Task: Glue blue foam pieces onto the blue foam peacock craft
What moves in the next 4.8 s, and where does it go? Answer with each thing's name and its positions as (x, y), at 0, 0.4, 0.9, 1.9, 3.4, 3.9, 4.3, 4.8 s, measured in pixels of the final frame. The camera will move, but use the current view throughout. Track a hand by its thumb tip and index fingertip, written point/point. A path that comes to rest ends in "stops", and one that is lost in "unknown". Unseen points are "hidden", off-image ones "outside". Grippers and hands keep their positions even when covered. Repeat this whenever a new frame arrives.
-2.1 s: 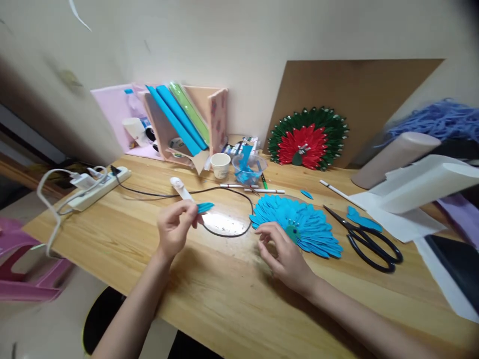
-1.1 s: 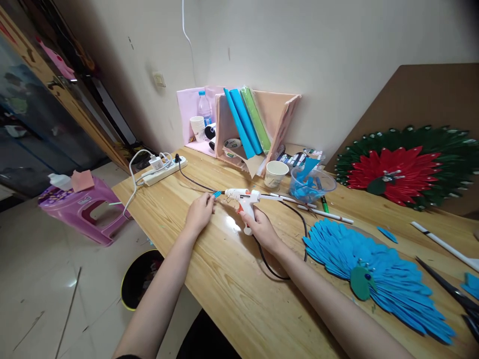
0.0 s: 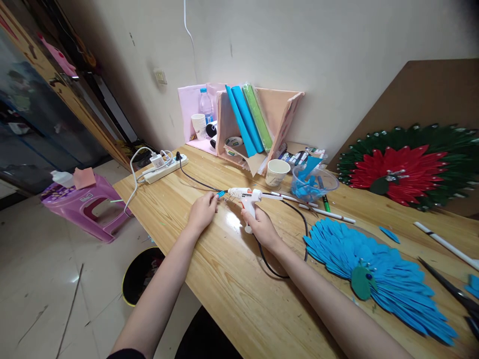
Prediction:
white hot glue gun: (248, 199) (246, 201) (246, 200) (245, 187) stops
small blue foam feather: (222, 194) (220, 192) (220, 194) (271, 227) (353, 270) stops
left hand: (218, 196)/(219, 202) (216, 195)/(218, 199) (217, 195)/(219, 200) (268, 224)/(261, 236) (354, 268)/(337, 276) stops
right hand: (243, 209)/(240, 210) (241, 211)/(239, 214) (242, 210)/(240, 213) (285, 225)/(277, 215) (376, 282)/(371, 278) (377, 283)/(373, 281) (376, 282)/(373, 283) (378, 283)/(379, 287)

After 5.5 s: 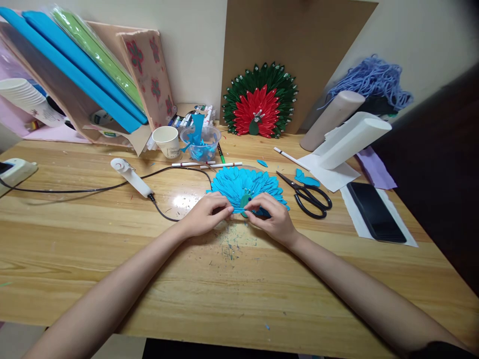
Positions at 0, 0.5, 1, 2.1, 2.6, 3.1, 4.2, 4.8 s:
white hot glue gun: (132, 177) (132, 177) (132, 177) (132, 177) (132, 177) (132, 177) (132, 177) (131, 188)
small blue foam feather: (237, 210) (237, 210) (236, 209) (233, 207) (233, 207) (233, 207) (114, 203) (98, 200)
left hand: (235, 209)/(231, 219) (235, 210)/(231, 220) (233, 207)/(229, 219) (229, 205)/(230, 206) (229, 204)/(231, 204) (230, 202)/(228, 204) (109, 219)/(116, 214) (96, 210)/(103, 208)
right hand: (246, 212)/(247, 212) (248, 211)/(248, 214) (248, 210)/(247, 209) (251, 205)/(252, 208) (249, 207)/(249, 206) (250, 207)/(250, 210) (160, 207)/(162, 196) (133, 205)/(137, 208)

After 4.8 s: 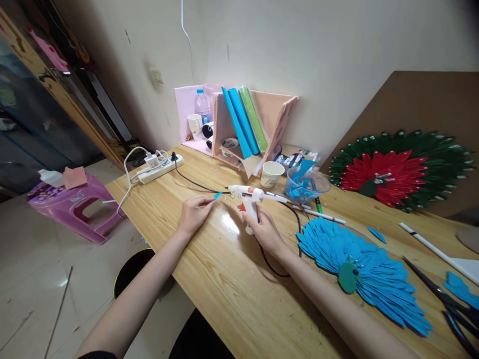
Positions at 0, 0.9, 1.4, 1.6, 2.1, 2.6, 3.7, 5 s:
white hot glue gun: (249, 198) (245, 206) (246, 206) (246, 206) (248, 204) (238, 190) stops
blue foam peacock craft: (358, 266) (358, 266) (358, 266) (358, 266) (358, 266) (358, 266) (358, 266) (361, 317)
small blue foam feather: (218, 195) (219, 200) (219, 199) (220, 199) (219, 198) (215, 195) (318, 240) (343, 244)
left hand: (215, 202)/(217, 202) (217, 203)/(217, 204) (217, 203)/(217, 204) (217, 203)/(217, 204) (216, 202)/(216, 203) (212, 199)/(210, 196) (320, 243)/(309, 238) (346, 242)/(331, 241)
right hand: (244, 212)/(241, 214) (241, 219)/(239, 225) (242, 219)/(239, 223) (241, 218)/(239, 223) (243, 216)/(240, 218) (235, 201)/(234, 201) (372, 234)/(374, 240) (363, 254)/(355, 253)

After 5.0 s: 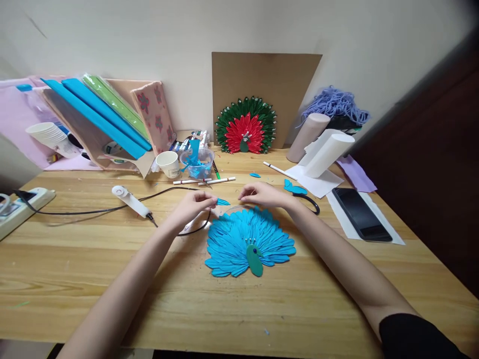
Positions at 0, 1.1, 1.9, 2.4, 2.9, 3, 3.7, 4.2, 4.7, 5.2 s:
small blue foam feather: (222, 202) (241, 213) (253, 215) stops
left hand: (221, 200)/(217, 204) (239, 206)/(238, 209) (247, 212)/(250, 216) (249, 214)/(249, 219) (253, 218)/(251, 218) (253, 219)/(251, 218) (244, 210)/(243, 211) (237, 201)/(240, 202) (238, 201)/(239, 204) (256, 222)/(248, 218)
right hand: (241, 200)/(239, 201) (253, 219)/(252, 218) (259, 211)/(256, 211) (259, 210)/(256, 210) (258, 209)/(257, 211) (258, 209)/(256, 211) (253, 223)/(250, 227) (253, 222)/(252, 227) (260, 207)/(256, 210) (285, 173)/(282, 174)

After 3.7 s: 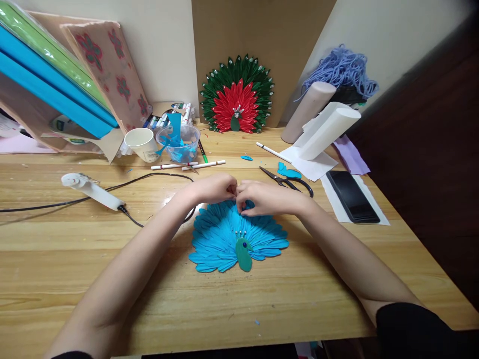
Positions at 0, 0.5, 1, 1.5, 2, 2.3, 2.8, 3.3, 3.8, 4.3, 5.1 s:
white hot glue gun: (94, 190) (94, 190) (94, 190) (94, 190) (94, 190) (94, 190) (94, 190) (94, 190) (87, 202) (84, 213) (92, 200)
small blue foam feather: (247, 158) (247, 158) (247, 158) (247, 158) (247, 156) (241, 153) (198, 188) (80, 232) (53, 231) (55, 231) (48, 233)
left hand: (234, 199)/(232, 200) (226, 189)/(230, 190) (227, 189)/(228, 192) (247, 211)/(238, 206) (246, 197)/(235, 199) (232, 159)/(230, 170) (202, 182)/(205, 196) (78, 232)/(87, 237) (53, 227)/(70, 233) (58, 228)/(74, 234) (48, 230)/(68, 233)
right hand: (243, 212)/(241, 217) (243, 211)/(242, 217) (252, 195)/(248, 199) (279, 155)/(276, 157) (250, 159)/(247, 159) (242, 157)/(239, 160) (208, 189)/(208, 190) (109, 208)/(122, 196) (92, 217)/(114, 220) (92, 225)/(115, 225) (92, 214)/(109, 217)

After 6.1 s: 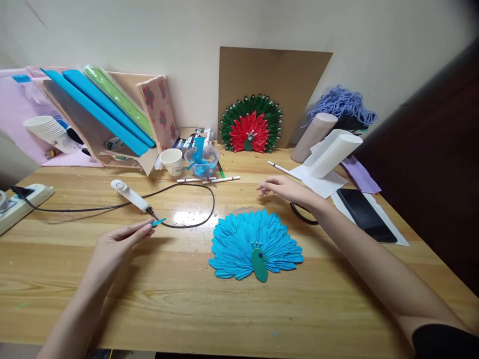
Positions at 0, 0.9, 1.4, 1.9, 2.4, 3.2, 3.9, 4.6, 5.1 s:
small blue foam feather: (158, 222) (232, 205) (237, 209) (240, 214) (241, 215) (242, 217) stops
left hand: (154, 227)/(151, 221) (229, 203)/(231, 200) (233, 204)/(236, 202) (237, 209)/(240, 206) (236, 210)/(241, 207) (240, 213)/(243, 209) (243, 216)/(244, 211) (242, 214)/(244, 209) (245, 211)/(244, 208)
right hand: (262, 185)/(258, 191) (241, 215)/(242, 217) (245, 218)/(247, 219) (245, 218)/(247, 219) (245, 218)/(247, 219) (246, 219)/(246, 218) (246, 213)/(249, 215) (247, 207)/(249, 213) (250, 202)/(250, 210)

